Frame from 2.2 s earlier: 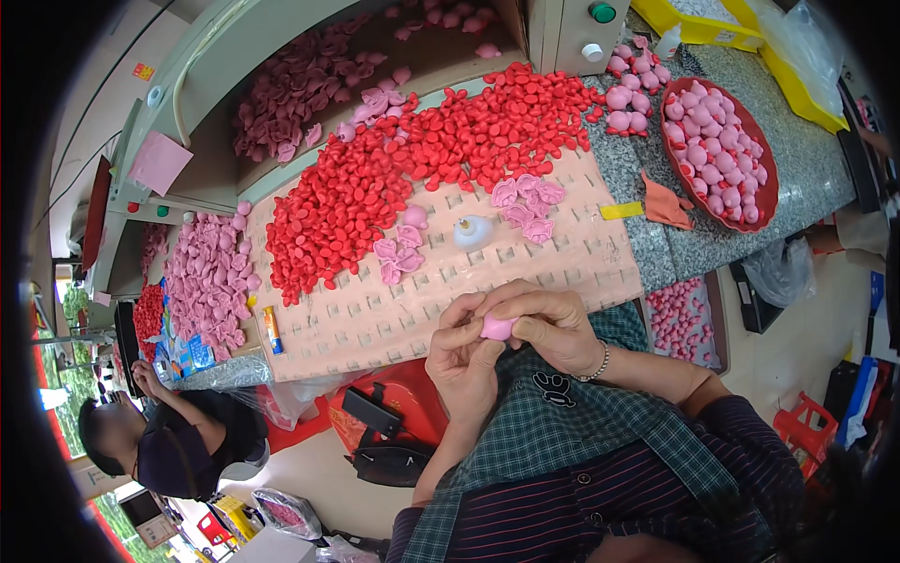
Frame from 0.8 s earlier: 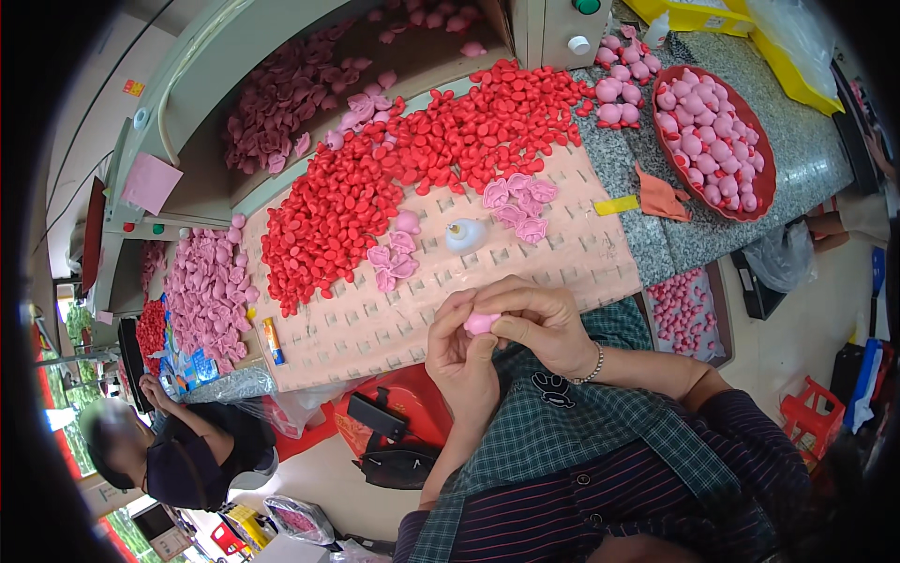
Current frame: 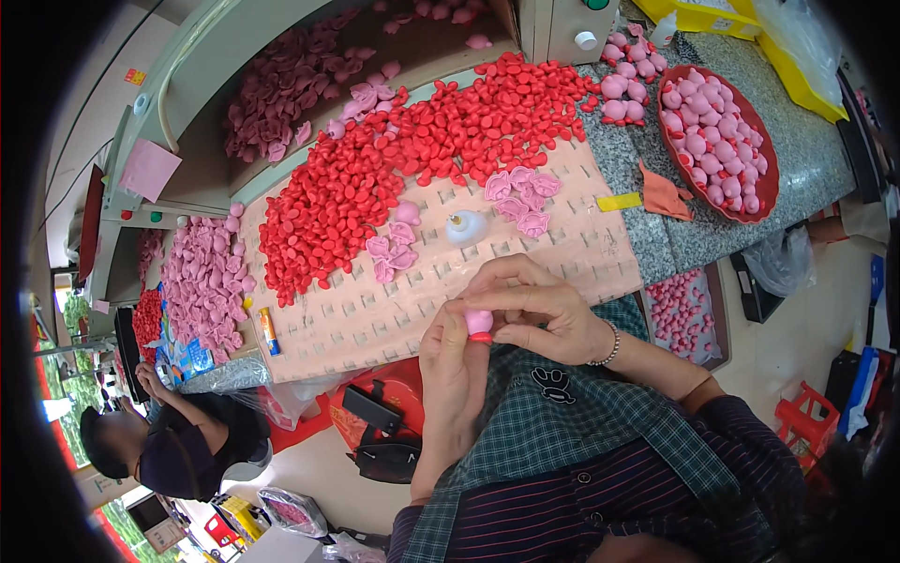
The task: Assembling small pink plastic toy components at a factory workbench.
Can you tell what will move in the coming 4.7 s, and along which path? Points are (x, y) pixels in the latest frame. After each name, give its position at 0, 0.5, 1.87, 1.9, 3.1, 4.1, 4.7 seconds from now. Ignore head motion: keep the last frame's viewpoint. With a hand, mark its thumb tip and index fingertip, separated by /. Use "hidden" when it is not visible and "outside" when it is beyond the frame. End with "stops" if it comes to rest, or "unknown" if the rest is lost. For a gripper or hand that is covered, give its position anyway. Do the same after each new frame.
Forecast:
pink toy body with red feet: (478, 324) (492, 320) (524, 279) (523, 279) (485, 301) (475, 298) (506, 272)
left hand: (440, 311)/(479, 290) (505, 340)/(468, 299) (521, 299)/(507, 285) (522, 298)/(508, 285) (471, 319)/(466, 307) (457, 305)/(451, 294) (499, 289)/(489, 282)
right hand: (502, 334)/(475, 303) (500, 329)/(489, 305) (539, 281)/(513, 269) (541, 285)/(515, 270) (493, 313)/(482, 278) (484, 311)/(474, 282) (514, 278)/(500, 256)

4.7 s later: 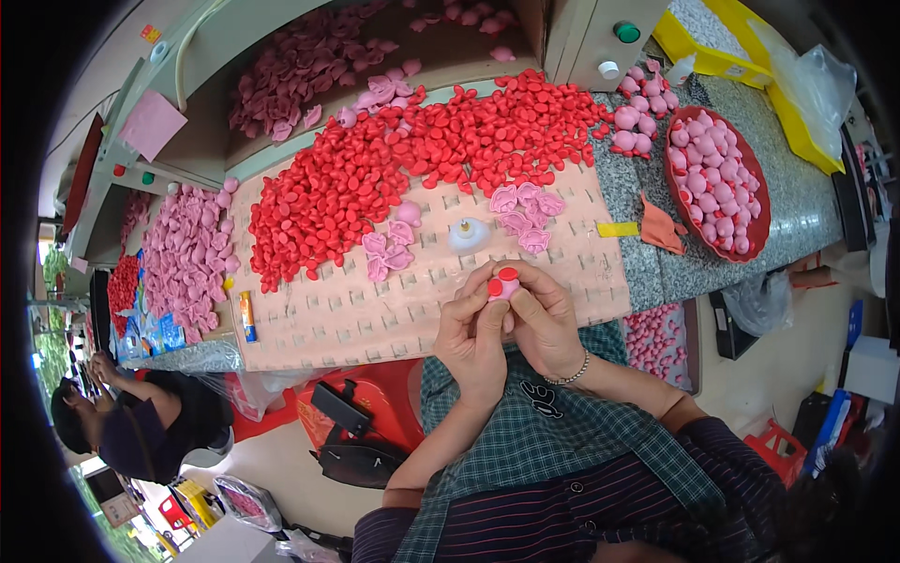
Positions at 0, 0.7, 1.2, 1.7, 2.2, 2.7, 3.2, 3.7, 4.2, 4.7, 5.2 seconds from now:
pink toy body with red feet: (503, 286) (512, 286) (519, 286) (515, 287) (498, 300) (498, 300) (504, 293) (526, 275) (531, 280) (526, 287) (520, 291)
left hand: (494, 302)/(486, 293) (513, 304)/(496, 294) (519, 302)/(503, 292) (513, 304)/(498, 293) (496, 319)/(477, 276) (499, 317)/(480, 279) (490, 310)/(489, 281) (488, 311)/(488, 284) (500, 312)/(494, 288) (511, 313)/(494, 284) (511, 316)/(491, 289)
right hand: (511, 293)/(499, 269) (529, 294)/(504, 264) (536, 290)/(509, 266) (532, 291)/(510, 266) (504, 318)/(507, 284) (505, 311)/(503, 288) (509, 306)/(513, 279) (544, 280)/(529, 247) (547, 291)/(536, 245) (544, 297)/(536, 265) (523, 310)/(524, 262)

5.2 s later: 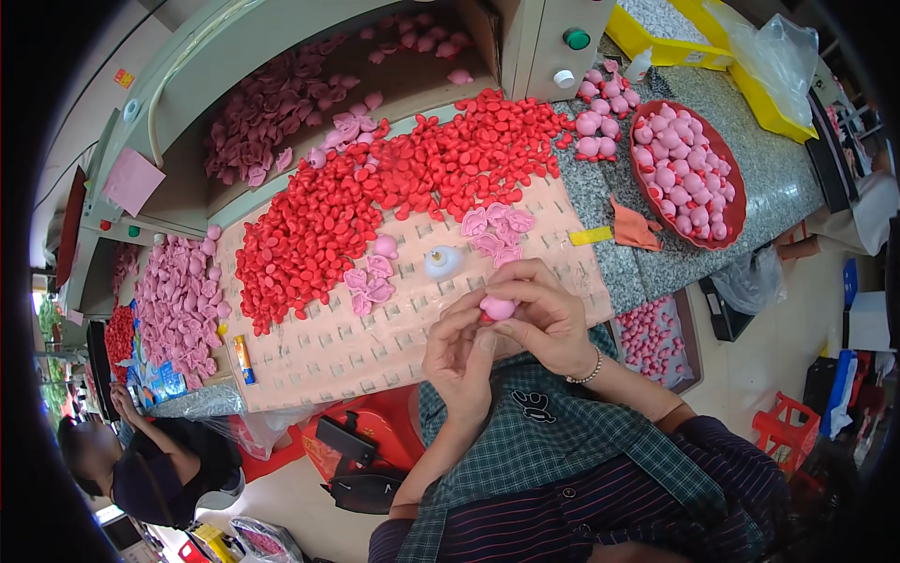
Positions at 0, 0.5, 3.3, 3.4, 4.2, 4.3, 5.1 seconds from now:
pink plastic half shell: hidden hidden hidden hidden hidden (514, 214) (510, 309)
left hand: (492, 334)/(469, 310) (498, 328)/(474, 302) (487, 335)/(489, 325) (491, 334)/(494, 326) (386, 306)/(373, 291) (361, 289)/(355, 274) (355, 257)/(350, 238)

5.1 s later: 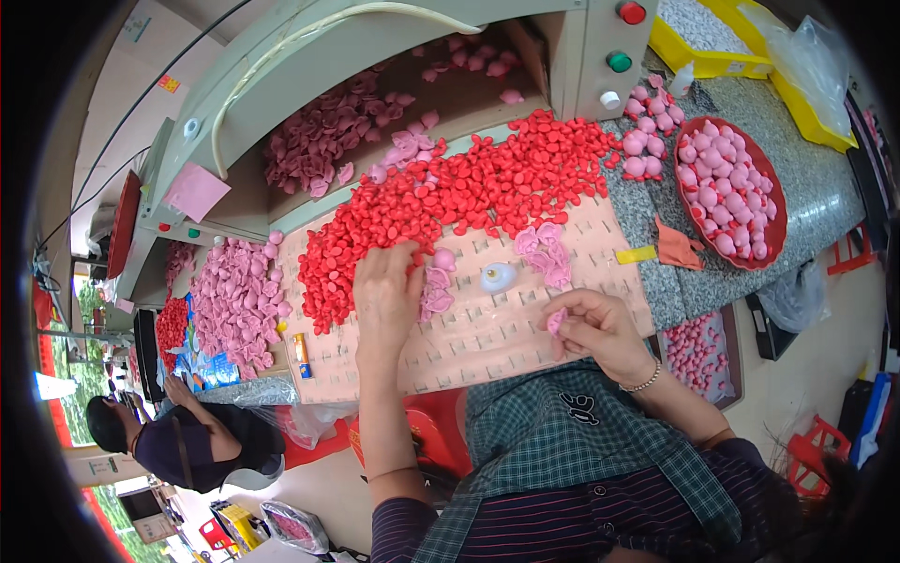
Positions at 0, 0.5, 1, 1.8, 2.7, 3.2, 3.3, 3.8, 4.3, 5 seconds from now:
pink plastic half shell: (557, 321) (526, 333) (525, 333) (520, 344) (538, 323) (533, 317) (532, 316) (528, 321) (524, 342) (518, 340)
left hand: (415, 267)/(411, 250) (506, 344)/(496, 318) (503, 334)/(500, 310) (502, 343)/(504, 325) (533, 345)/(521, 316) (523, 339)/(516, 311) (517, 338)/(511, 309) (509, 337)/(509, 313) (499, 339)/(517, 328) (499, 338)/(517, 327)
right hand: (563, 322)/(550, 308) (531, 331)/(519, 321) (532, 336)/(519, 309) (523, 352)/(507, 324) (540, 332)/(524, 333) (538, 325)/(525, 321) (535, 329)/(521, 324) (527, 335)/(516, 325) (528, 351)/(516, 327) (526, 369)/(511, 325)

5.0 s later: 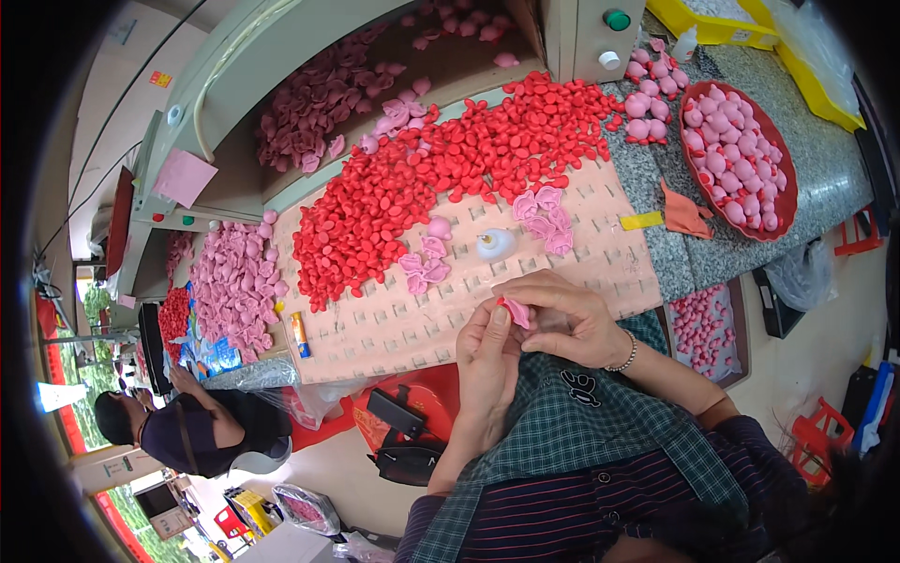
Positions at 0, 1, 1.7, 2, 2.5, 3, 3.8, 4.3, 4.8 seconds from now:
pink plastic half shell: (517, 312) (581, 263) (569, 274) (566, 278) (570, 275) (553, 271) (535, 271) (532, 275) (530, 276)
red plastic feet piece: (502, 303) (579, 279) (571, 291) (567, 294) (573, 290) (557, 288) (537, 287) stops
white glue bottle with yellow tip: (495, 243) (495, 243) (495, 243) (495, 243) (494, 243) (499, 309) (465, 325) (470, 326) (472, 323)
left hand: (497, 310)/(517, 299) (475, 328)/(471, 312) (449, 389)/(450, 373) (451, 396)/(451, 387) (505, 254)/(471, 227) (497, 316)/(477, 278) (461, 321)/(454, 302) (474, 318)/(457, 308) (476, 313)/(460, 305)
right hand: (527, 343)/(509, 296) (601, 259)/(568, 237) (590, 273)/(555, 256) (589, 279)/(555, 257) (600, 272)/(561, 254) (579, 272)/(544, 256) (561, 272)/(524, 257) (556, 277)/(519, 265) (554, 278)/(517, 266)

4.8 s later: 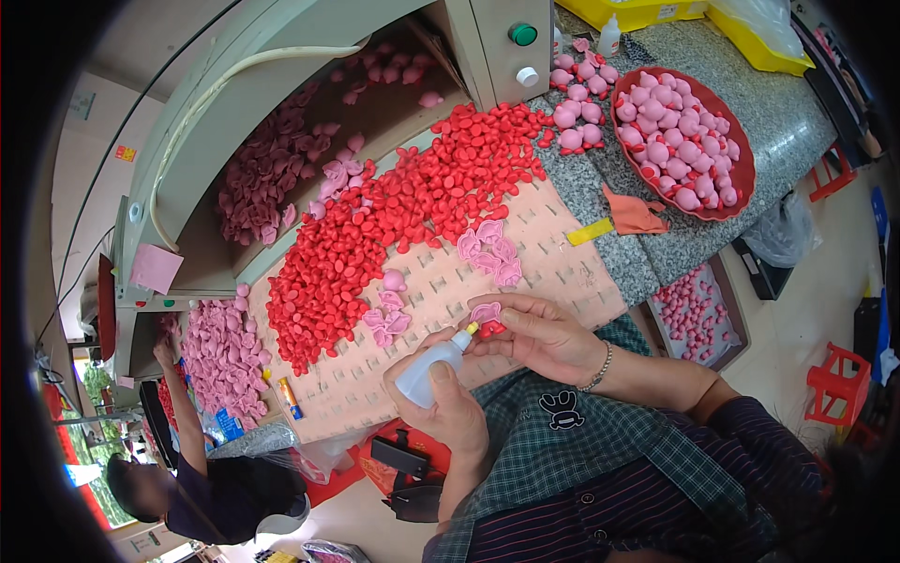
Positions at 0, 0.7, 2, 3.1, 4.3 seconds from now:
right hand: (508, 310)/(472, 305) (511, 308)/(480, 306) (513, 303)/(484, 313) (513, 310)/(479, 304) (515, 301)/(483, 291)

